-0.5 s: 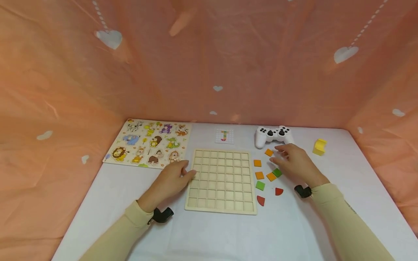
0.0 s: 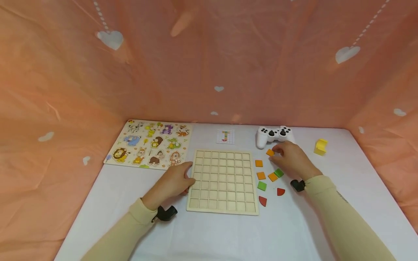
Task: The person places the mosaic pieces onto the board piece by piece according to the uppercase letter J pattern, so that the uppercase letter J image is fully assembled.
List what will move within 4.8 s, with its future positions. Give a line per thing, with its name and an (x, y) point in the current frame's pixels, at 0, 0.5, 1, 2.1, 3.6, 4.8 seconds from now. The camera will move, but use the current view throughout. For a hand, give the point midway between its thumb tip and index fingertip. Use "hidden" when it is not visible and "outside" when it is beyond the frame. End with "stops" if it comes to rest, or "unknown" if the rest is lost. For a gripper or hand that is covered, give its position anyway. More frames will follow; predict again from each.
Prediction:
orange square tile: (270, 153) (270, 154) (248, 154) (214, 161) stops
right hand: (268, 155) (269, 157) (247, 156) (213, 162) (262, 164) (269, 177)

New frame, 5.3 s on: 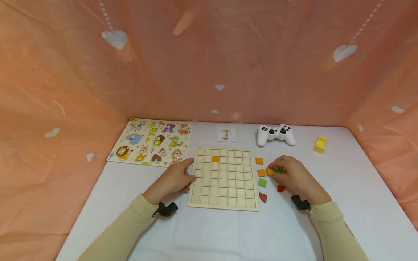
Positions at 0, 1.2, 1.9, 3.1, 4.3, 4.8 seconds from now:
orange square tile: (270, 171) (230, 159) stops
right hand: (267, 172) (227, 160) (228, 160) (236, 157) (277, 171) (277, 172)

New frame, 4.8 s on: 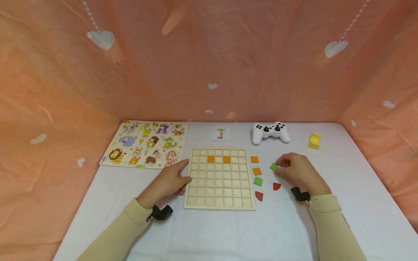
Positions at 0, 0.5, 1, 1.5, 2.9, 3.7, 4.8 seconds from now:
green square tile: (274, 167) (274, 167) (265, 165) (229, 158) (218, 158) stops
right hand: (272, 170) (272, 170) (263, 167) (229, 159) (217, 160) (237, 159) (255, 160)

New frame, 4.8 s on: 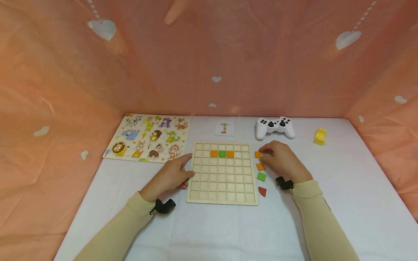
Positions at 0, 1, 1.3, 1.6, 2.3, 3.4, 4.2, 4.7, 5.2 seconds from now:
orange square tile: (258, 154) (258, 155) (252, 155) (238, 155) (222, 161) stops
right hand: (258, 156) (259, 156) (252, 157) (238, 157) (221, 162) (221, 162) (221, 162) (225, 159) (250, 163)

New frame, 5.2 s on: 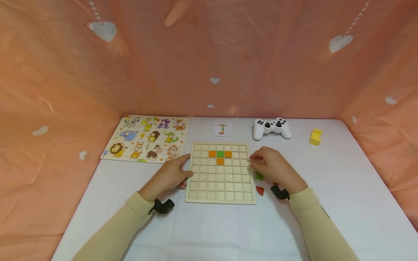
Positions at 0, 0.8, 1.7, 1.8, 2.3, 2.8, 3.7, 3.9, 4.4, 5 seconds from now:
green square tile: (259, 176) (259, 176) (260, 176) (260, 175) (239, 167) (223, 167) (220, 169) stops
right hand: (248, 163) (260, 179) (261, 178) (261, 177) (239, 170) (224, 168) (222, 170) (221, 170) (223, 167) (253, 163)

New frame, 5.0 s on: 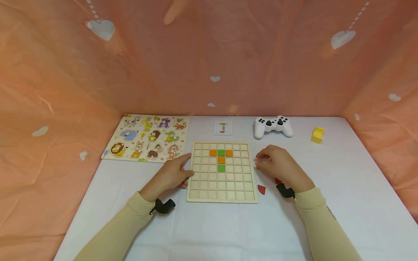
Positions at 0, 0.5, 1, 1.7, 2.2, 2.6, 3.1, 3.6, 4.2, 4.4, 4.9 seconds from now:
orange square tile: (257, 166) (259, 165) (260, 164) (239, 169) (223, 174) stops
right hand: (254, 162) (258, 165) (259, 166) (238, 170) (222, 176) (222, 178) (221, 178) (222, 177) (232, 173) (247, 174) (272, 180)

